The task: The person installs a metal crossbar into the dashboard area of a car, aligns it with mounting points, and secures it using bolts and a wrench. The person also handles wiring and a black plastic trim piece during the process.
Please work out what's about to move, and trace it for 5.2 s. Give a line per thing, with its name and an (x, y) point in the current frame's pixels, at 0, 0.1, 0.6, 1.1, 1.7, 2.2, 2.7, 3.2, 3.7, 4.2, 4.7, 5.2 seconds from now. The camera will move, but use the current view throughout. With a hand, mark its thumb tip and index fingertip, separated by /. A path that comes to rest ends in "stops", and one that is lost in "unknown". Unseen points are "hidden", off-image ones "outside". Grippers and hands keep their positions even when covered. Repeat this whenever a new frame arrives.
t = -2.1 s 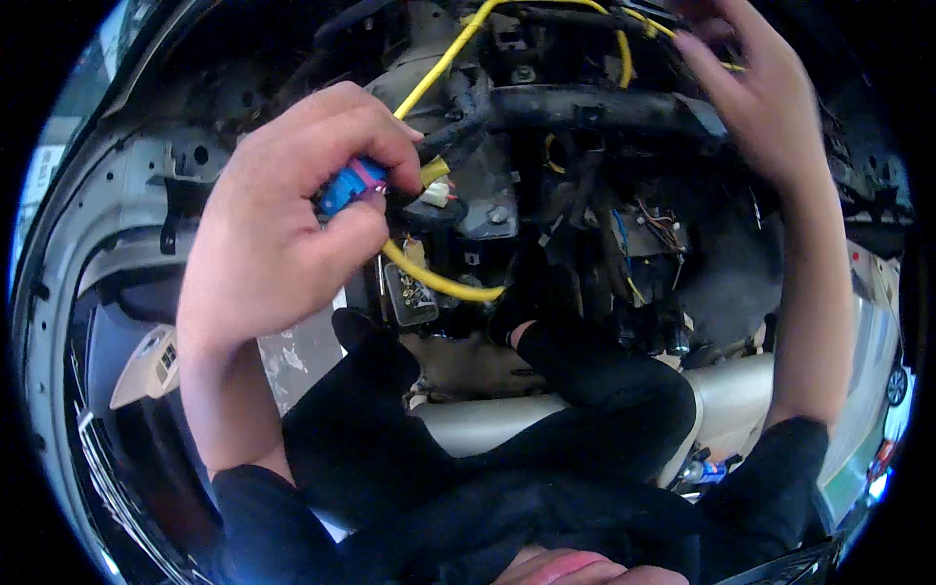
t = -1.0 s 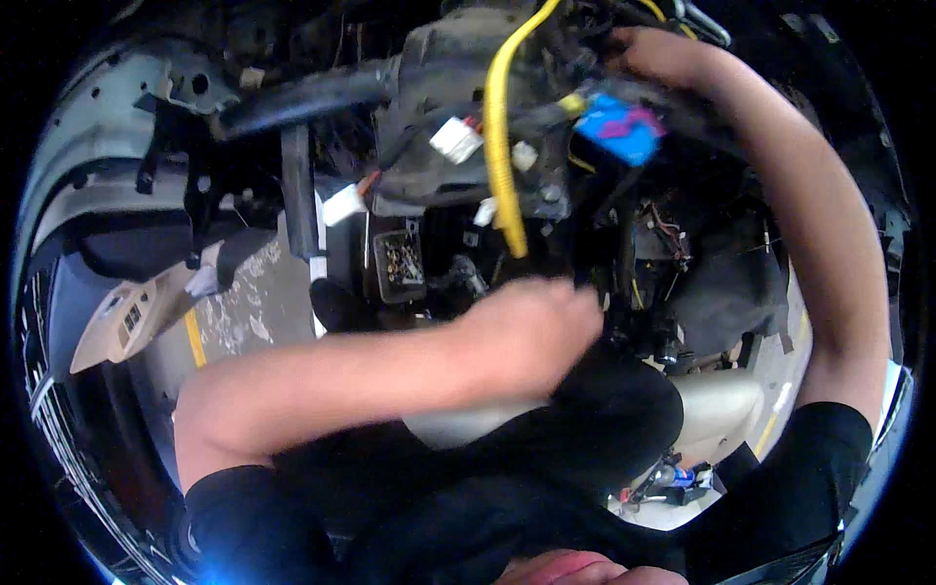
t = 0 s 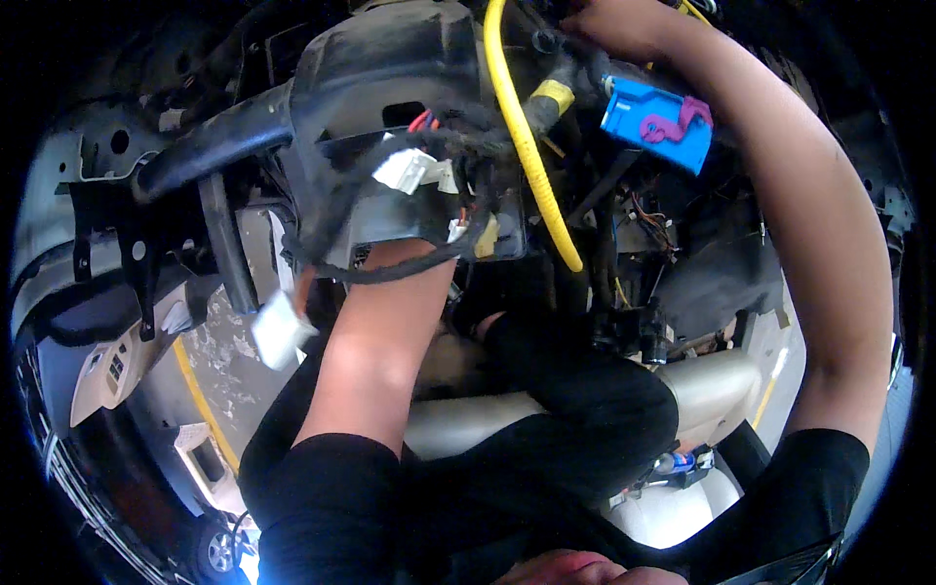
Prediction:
wiring harness with blue connector: (657, 124) (662, 129) (655, 112) (658, 113) (681, 97) (697, 93) (702, 91) stops
yellow sleeved cable: (507, 95) (507, 95) (507, 95) (507, 95) (507, 95) (507, 95) (507, 95) (507, 95) outside outside outside (622, 6)
left hand: (494, 159)/(507, 152) (493, 153)/(504, 147) (543, 131)/(537, 115) (518, 121)/(520, 124) (527, 133)/(528, 133) (520, 141)/(522, 136) (532, 127)/(535, 120) (530, 143)/(537, 133) (514, 127)/(522, 122) (525, 122)/(535, 119) (544, 146)/(558, 138) (523, 201)/(506, 164)
right hand: (583, 39)/(588, 30) (589, 49)/(589, 37) (574, 18)/(594, 22) (571, 21)/(585, 19) (584, 24)/(589, 20) (592, 20)/(598, 19) (590, 17)/(601, 21) (676, 23)/(668, 12) (629, 198)/(627, 188) (606, 185)/(598, 168) (624, 190)/(621, 184) (643, 268)/(642, 271)

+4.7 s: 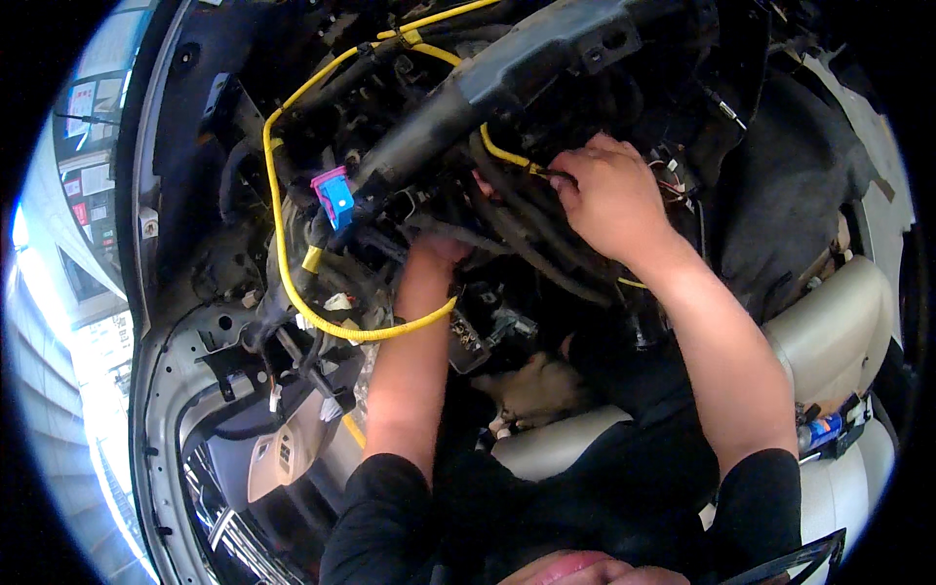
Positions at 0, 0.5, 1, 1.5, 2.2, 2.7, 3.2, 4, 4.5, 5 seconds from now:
black metal dashboard crossbar: (427, 129) (427, 129) (427, 129) (490, 87) (505, 93) (475, 84) (453, 90) (463, 92) (500, 19) (455, 152)
left hand: (488, 186)/(503, 166) (495, 243)/(482, 214) (483, 273)/(465, 255) (394, 335)/(326, 288) (371, 304)/(350, 286) (385, 305)/(352, 273) (274, 365)/(270, 373) (262, 339)/(269, 345) (269, 344)/(263, 340) (353, 426)/(344, 415)
right hand: (567, 180)/(569, 173) (658, 236)/(666, 237) (558, 147)/(545, 133) (502, 57)/(461, 53) (469, 98)/(441, 74) (428, 132)/(444, 109) (394, 225)/(422, 169) (410, 144)/(472, 96) (439, 147)/(470, 113) (449, 134)/(460, 103)

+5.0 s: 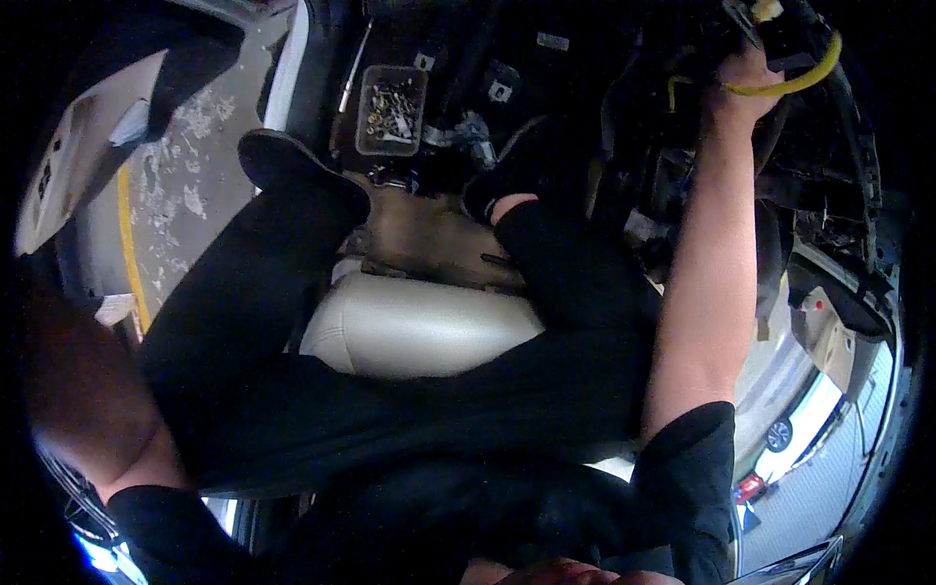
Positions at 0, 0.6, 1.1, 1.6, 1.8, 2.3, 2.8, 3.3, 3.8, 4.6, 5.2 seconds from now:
black metal dashboard crossbar: (834, 102) (861, 121) (865, 133) (843, 138) (816, 89) outside outside outside outside (671, 14) outside
left hand: (287, 54)/(269, 32) (610, 191)/(619, 177) (607, 210)/(610, 185) (674, 163)/(670, 132) (679, 151)/(675, 129) (667, 90)/(653, 98) (667, 88)/(655, 95) (676, 86)/(648, 95) (659, 70)/(644, 67) (625, 65)/(612, 58) (629, 72)/(616, 60)
right hand: (727, 19)/(743, 25) (727, 58)/(746, 49) (763, 57)/(764, 54) (749, 48)/(755, 51) (717, 36)/(720, 37) (762, 202)/(758, 205) (748, 176)/(751, 176) (702, 207)/(700, 200) (722, 230)/(720, 222) (868, 263)/(851, 251) (831, 288)/(819, 275)

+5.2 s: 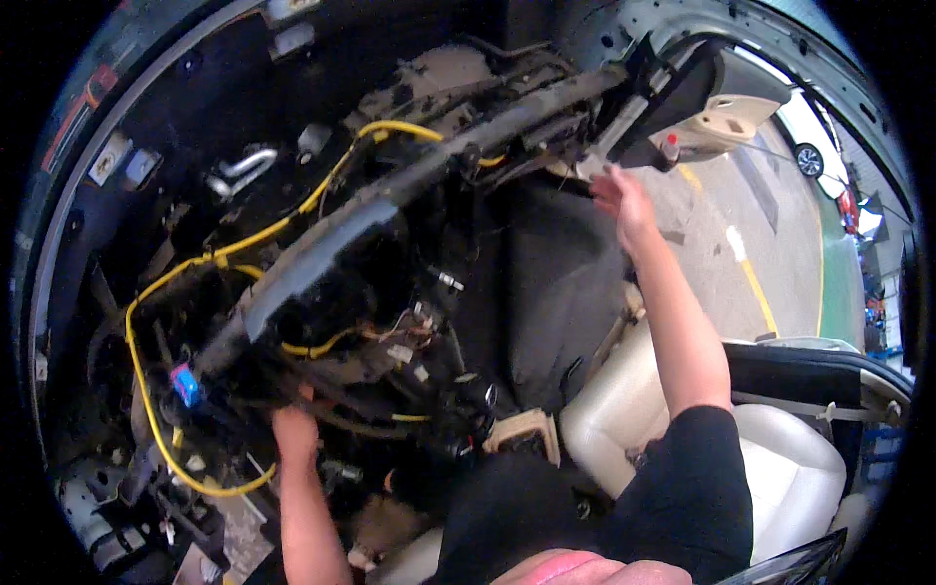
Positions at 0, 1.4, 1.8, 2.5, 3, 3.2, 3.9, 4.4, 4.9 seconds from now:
black metal dashboard crossbar: (260, 310) hidden (229, 341) stops
ratchet wrench: hidden hidden hidden hidden hidden hidden (697, 461) (663, 416) (687, 240)
left hand: (312, 388)/(307, 379) (196, 532)/(196, 506) unknown
right hand: (616, 167)/(604, 170) (513, 477)/(505, 462) (666, 461)/(666, 450) (618, 531)/(621, 527) (668, 478)/(672, 465) (662, 481)/(669, 460) (703, 471)/(700, 455) (671, 444)/(669, 432) (684, 253)/(676, 254)

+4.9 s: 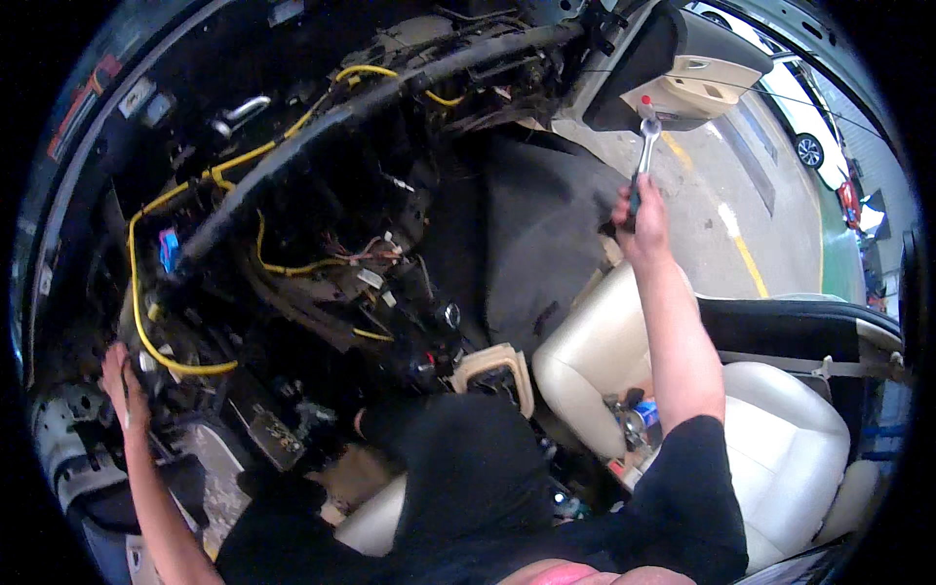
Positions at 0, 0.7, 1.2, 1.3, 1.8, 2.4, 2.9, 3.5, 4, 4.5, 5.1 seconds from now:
black metal dashboard crossbar: (227, 209) (233, 209) (230, 209) (228, 214) (233, 224) (240, 223) (237, 212) (236, 215) (236, 204) (232, 206) (253, 218)
ratchet wrench: (643, 164) (560, 25) (576, 36) (589, 42) (593, 15) (626, 11) (619, 33) (584, 37) (628, 314) (616, 416) (589, 408)
right hand: (641, 175)/(635, 179) (564, 22)/(553, 26) (579, 34)/(571, 36) (594, 41)/(584, 44) (589, 17)/(576, 19) (619, 8)/(614, 11) (624, 30)/(615, 31) (583, 40)/(580, 45) (623, 341)/(629, 338) (631, 419)/(643, 403) (417, 127)/(425, 114)

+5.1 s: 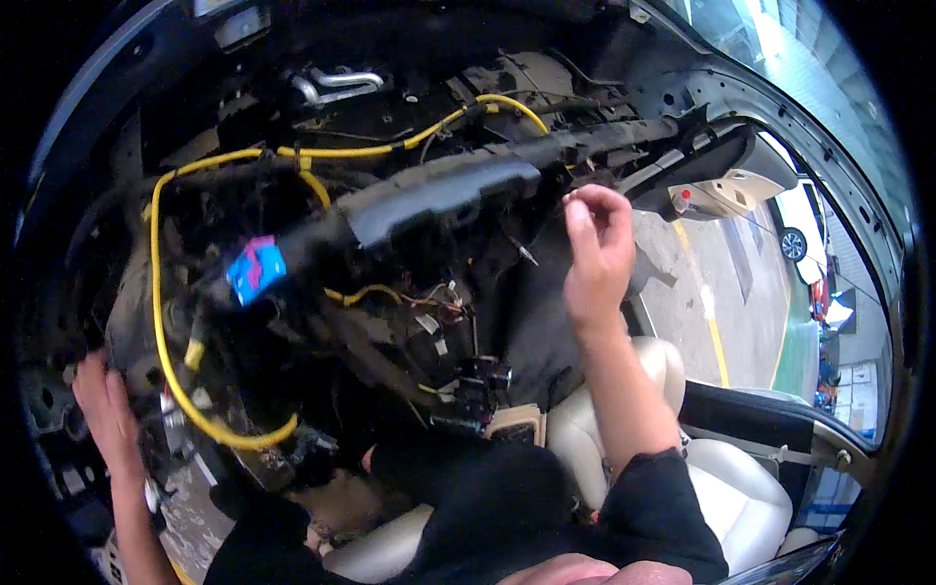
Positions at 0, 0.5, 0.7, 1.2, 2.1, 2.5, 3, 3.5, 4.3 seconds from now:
black metal dashboard crossbar: (336, 234) (357, 233) (358, 236) (274, 291) (119, 343) (115, 365) (178, 337) (142, 393) (174, 330)
left hand: (112, 371)/(103, 350) (125, 388)/(106, 360) (142, 380)/(123, 350) (153, 366)/(130, 338) (160, 393)/(130, 353) (150, 432)/(114, 381) unknown
right hand: (578, 212)/(584, 199) (439, 356)/(452, 343) (411, 414)/(423, 400) (319, 463)/(308, 436) (189, 371)/(153, 346) (174, 447)/(133, 426) (156, 471)/(171, 442) (142, 451)/(146, 442) (146, 425)/(161, 418)

